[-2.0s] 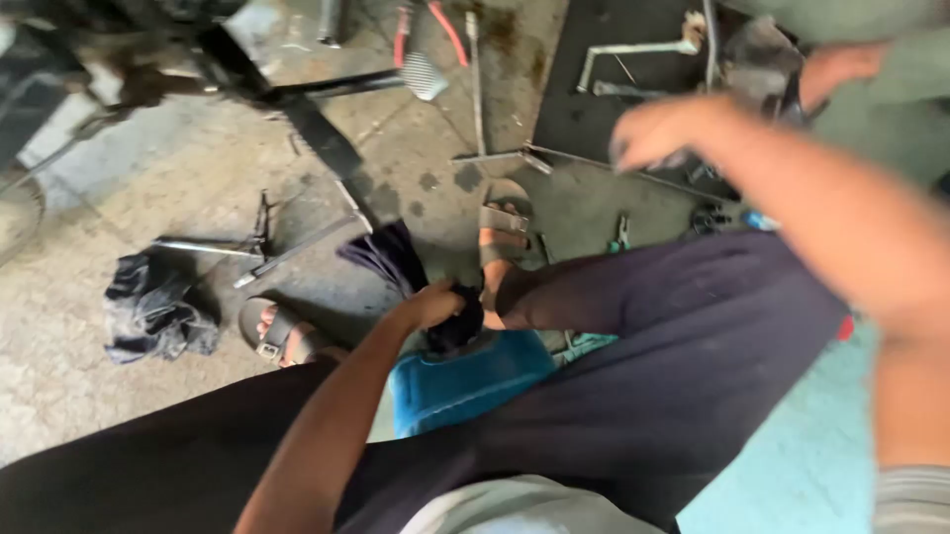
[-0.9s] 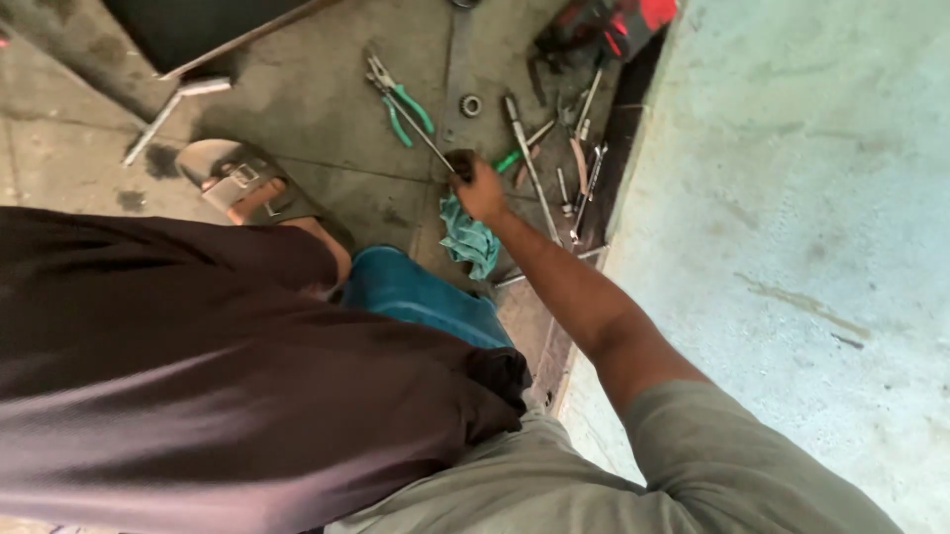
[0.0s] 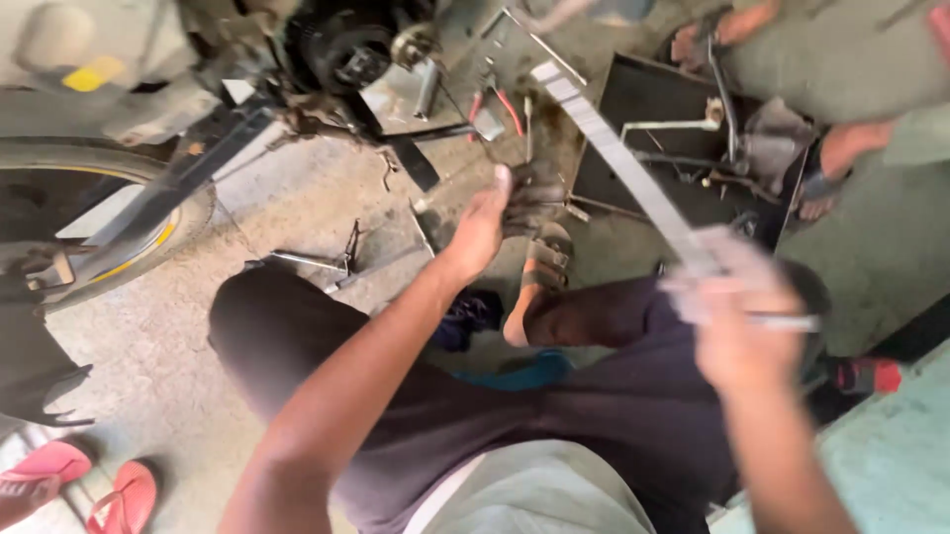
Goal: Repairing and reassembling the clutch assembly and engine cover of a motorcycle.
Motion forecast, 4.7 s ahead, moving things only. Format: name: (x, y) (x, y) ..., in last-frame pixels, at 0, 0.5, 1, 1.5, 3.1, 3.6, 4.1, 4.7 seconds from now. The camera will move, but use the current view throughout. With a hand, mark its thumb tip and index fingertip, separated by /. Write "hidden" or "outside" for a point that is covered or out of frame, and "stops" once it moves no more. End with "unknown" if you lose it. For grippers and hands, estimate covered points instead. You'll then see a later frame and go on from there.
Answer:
long T-handle socket wrench: (635, 185) (448, 195) (444, 195) (447, 192) (444, 203) (439, 195) (441, 195) (461, 198)
left hand: (511, 178)/(545, 192) (421, 153)/(428, 144) (418, 160)/(421, 158) (457, 192)/(470, 205) (450, 190)/(466, 202) (449, 187)/(463, 195) (451, 182)/(467, 190) (470, 194)/(477, 200)
right hand: (718, 287)/(708, 241) (494, 270)/(492, 245) (493, 266)/(490, 246) (502, 253)/(482, 248) (500, 273)/(502, 279) (502, 268)/(501, 273) (508, 261)/(499, 282) (522, 262)/(499, 269)

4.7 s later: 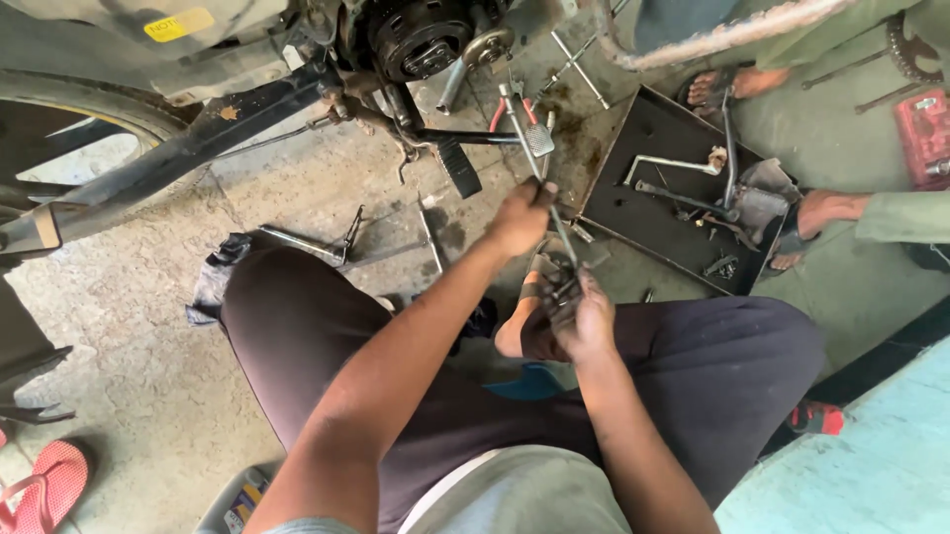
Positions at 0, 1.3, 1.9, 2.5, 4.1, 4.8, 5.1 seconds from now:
long T-handle socket wrench: (540, 181) (556, 160) (552, 155) (548, 161) (559, 151) (555, 145) (556, 134)
left hand: (550, 180)/(552, 188) (566, 158)/(567, 178) (559, 151)/(567, 170) (559, 149)/(563, 171) (563, 138)/(562, 150) (561, 139)/(553, 149) (562, 135)/(552, 137)
right hand: (584, 264)/(558, 265) (602, 249)/(595, 271) (575, 257)/(613, 244) (590, 255)/(590, 274) (598, 247)/(601, 249) (601, 246)/(597, 251) (599, 246)/(600, 242)

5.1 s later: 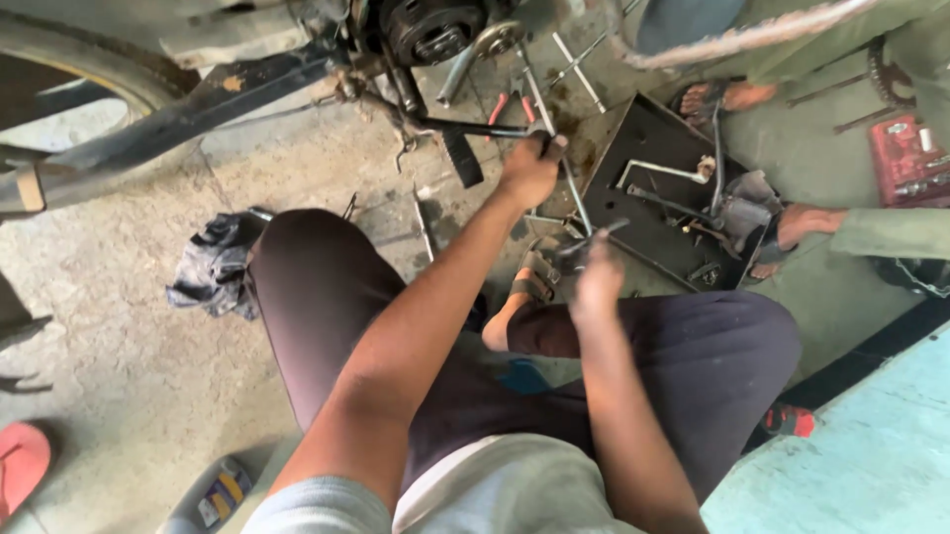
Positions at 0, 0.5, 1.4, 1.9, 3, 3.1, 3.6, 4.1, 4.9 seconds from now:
long T-handle socket wrench: (555, 141) (557, 138) (538, 157) (550, 174) (576, 165) (579, 148) (563, 158) stops
left hand: (561, 142)/(550, 144) (561, 138)/(549, 142) (549, 155)/(540, 157) (558, 161)/(549, 160) (576, 139)/(575, 151) (576, 139)/(578, 149) (589, 206)/(601, 201) (597, 181)/(601, 191) (573, 145)/(568, 156)
right hand: (594, 254)/(595, 250) (602, 238)/(585, 238) (604, 242)/(579, 256) (595, 258)/(585, 267) (618, 270)/(623, 266) (620, 272)/(619, 268) (607, 263)/(595, 268) (604, 250)/(614, 248) (598, 242)/(601, 241)

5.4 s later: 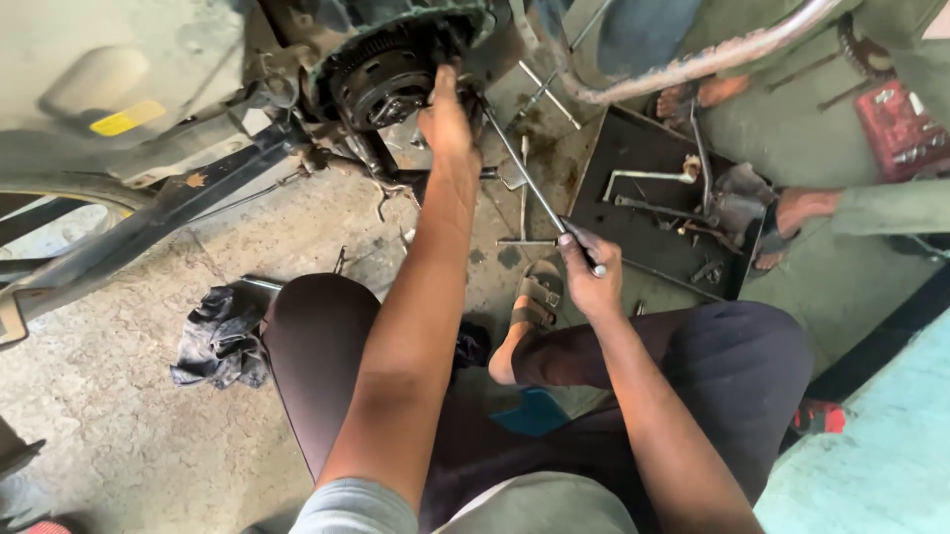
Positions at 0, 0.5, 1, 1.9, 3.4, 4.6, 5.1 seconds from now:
left hand: (450, 68)/(450, 71) (458, 71)/(459, 77) (476, 114)/(486, 118) (507, 151)/(512, 147) (503, 134)/(508, 130) (452, 64)/(471, 64) (469, 121)/(471, 126)
right hand: (563, 238)/(564, 225) (564, 241)/(553, 234) (562, 258)/(562, 239) (595, 262)/(601, 245) (540, 280)/(561, 233) (583, 247)/(566, 249) (562, 260)/(563, 239)

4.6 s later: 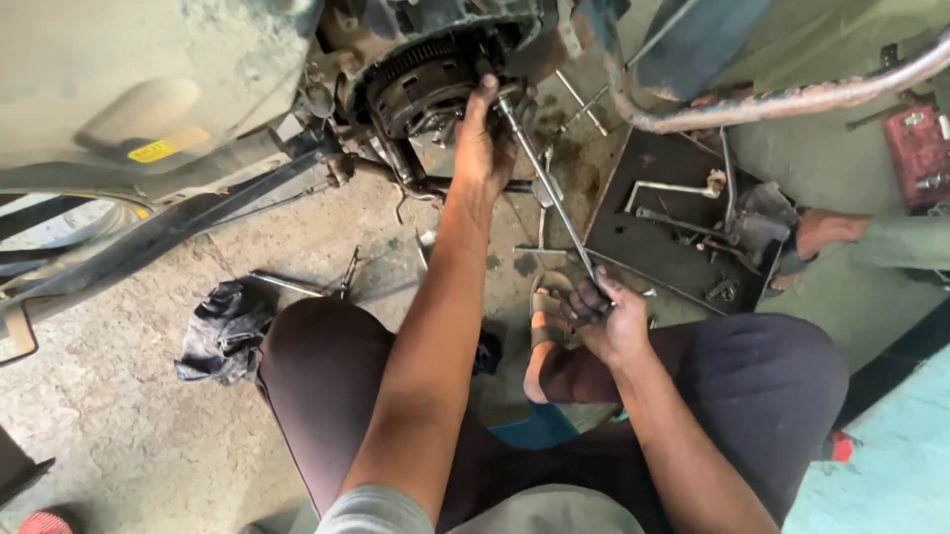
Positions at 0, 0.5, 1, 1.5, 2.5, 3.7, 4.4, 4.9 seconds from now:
long T-handle socket wrench: (549, 188) (549, 194) (541, 190) (549, 184) (557, 189) (525, 211) stops
left hand: (487, 80)/(504, 80) (496, 136)/(495, 139) (509, 127)/(516, 130) (512, 121)/(524, 130) (522, 120)/(529, 124) (484, 101)/(480, 112) (498, 78)/(509, 78) (485, 103)/(513, 113)
right hand: (604, 273)/(587, 273) (584, 286)/(586, 265) (573, 285)/(577, 264) (577, 279)/(585, 257) (595, 273)/(584, 260) (547, 292)/(551, 269) (557, 292)/(552, 271) (557, 292)/(557, 271)

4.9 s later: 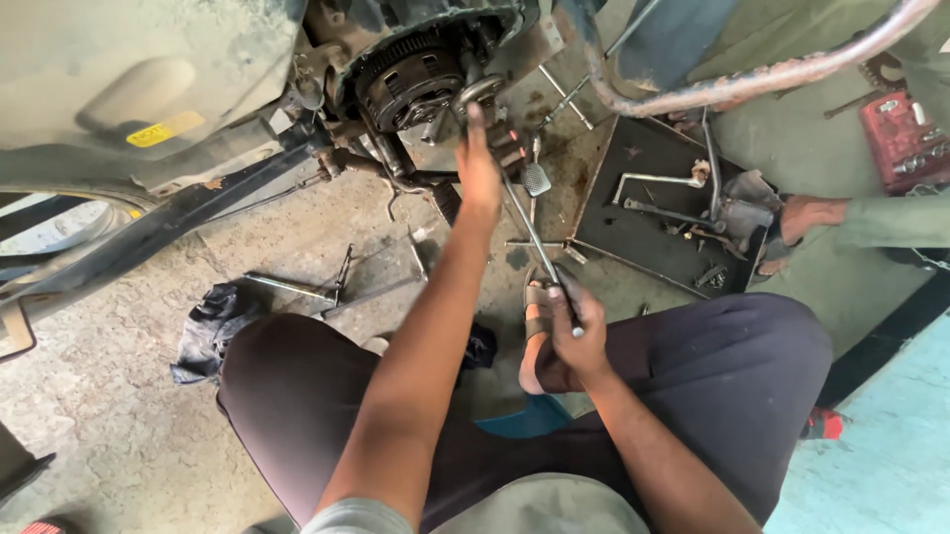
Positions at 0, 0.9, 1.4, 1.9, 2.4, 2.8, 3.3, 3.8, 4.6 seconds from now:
long T-handle socket wrench: (520, 205) (528, 202) (527, 195) (523, 195) (520, 198) (541, 204) (544, 187) stops
left hand: (476, 107)/(505, 116) (464, 84)/(486, 92) (475, 79)/(488, 76) (481, 79)/(491, 78) (486, 77)/(498, 76) (508, 121)/(508, 121) (520, 112)/(518, 106) (525, 110)/(522, 105) (465, 87)/(473, 84)
right hand: (553, 291)/(553, 270) (565, 273)/(565, 257) (559, 269)/(554, 264) (555, 267)/(542, 256) (556, 274)/(541, 265) (569, 281)/(562, 267) (571, 261)/(576, 245) stops

